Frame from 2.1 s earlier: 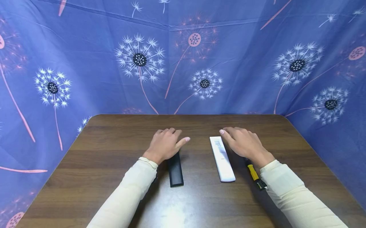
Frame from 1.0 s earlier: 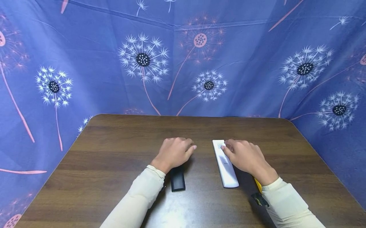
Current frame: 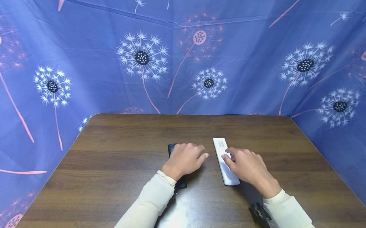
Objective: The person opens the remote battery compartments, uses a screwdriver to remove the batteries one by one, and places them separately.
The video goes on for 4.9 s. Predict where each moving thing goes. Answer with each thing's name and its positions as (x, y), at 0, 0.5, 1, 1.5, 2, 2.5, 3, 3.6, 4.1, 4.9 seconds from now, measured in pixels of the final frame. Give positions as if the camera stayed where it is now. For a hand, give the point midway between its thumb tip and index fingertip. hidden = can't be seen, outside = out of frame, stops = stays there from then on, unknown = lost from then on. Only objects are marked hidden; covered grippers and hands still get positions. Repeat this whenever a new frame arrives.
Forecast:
white remote control: (225, 161) (225, 161) (225, 161) (225, 161) (225, 161) (226, 161) (225, 160) (222, 157) (217, 156) (216, 158)
left hand: (210, 154) (214, 162) (218, 164) (221, 164) (224, 160) (224, 160) (221, 162) (220, 152) (220, 149) (219, 146)
right hand: (229, 155) (231, 159) (230, 166) (228, 167) (228, 168) (230, 168) (230, 164) (228, 162) (224, 162) (220, 168)

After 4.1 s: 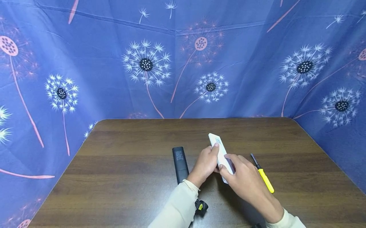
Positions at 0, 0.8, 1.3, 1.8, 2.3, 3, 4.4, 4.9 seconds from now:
right hand: (228, 163) (225, 168) (222, 168) (223, 167) (224, 169) (224, 170) (226, 171) (227, 170)

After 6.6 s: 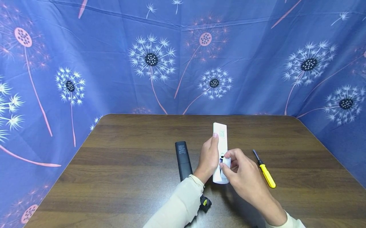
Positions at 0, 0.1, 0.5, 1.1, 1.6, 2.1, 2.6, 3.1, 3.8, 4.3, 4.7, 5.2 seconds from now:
white battery cover: (226, 167) (226, 167) (226, 168) (230, 166) (236, 166) (238, 169) (242, 172) (246, 178) (247, 178) (247, 178) stops
right hand: (228, 163) (228, 163) (229, 161) (235, 158) (241, 159) (243, 162) (246, 162) (248, 169) (249, 170) (249, 171) (252, 171) (256, 172)

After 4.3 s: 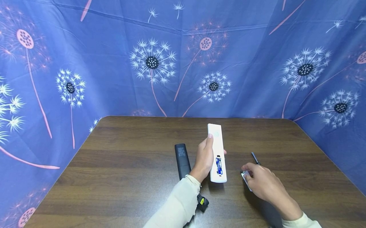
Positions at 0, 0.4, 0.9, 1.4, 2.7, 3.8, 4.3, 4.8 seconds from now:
yellow-handled screwdriver: (257, 162) (257, 162) (257, 162) (257, 162) (257, 162) (260, 172) stops
right hand: (248, 173) (251, 173) (256, 174) (261, 172) (268, 168) (274, 178) (273, 178) (272, 174)

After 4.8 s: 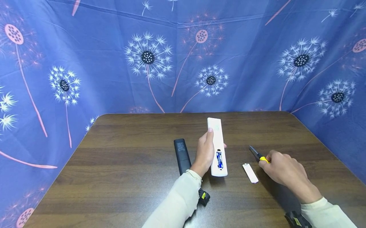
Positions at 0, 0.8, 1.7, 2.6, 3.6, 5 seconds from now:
yellow-handled screwdriver: (263, 159) (262, 151) (250, 161) (244, 169) (242, 169) (247, 168)
left hand: (219, 131) (220, 132) (218, 130) (217, 130) (216, 133) (213, 135)
right hand: (272, 166) (267, 152) (250, 163) (245, 175) (243, 173) (249, 172)

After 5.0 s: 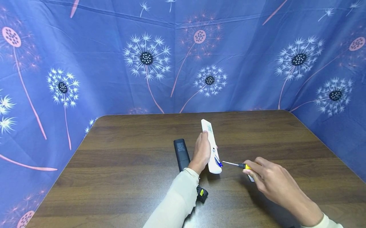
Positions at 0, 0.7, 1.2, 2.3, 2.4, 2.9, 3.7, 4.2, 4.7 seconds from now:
yellow-handled screwdriver: (247, 167) (247, 167) (246, 168) (247, 166) (246, 165) (244, 161) (241, 160) stops
blue battery: (218, 162) (237, 180) stops
right hand: (249, 171) (248, 174) (247, 173) (248, 170) (247, 168) (245, 164) (242, 162) (239, 161) (237, 157)

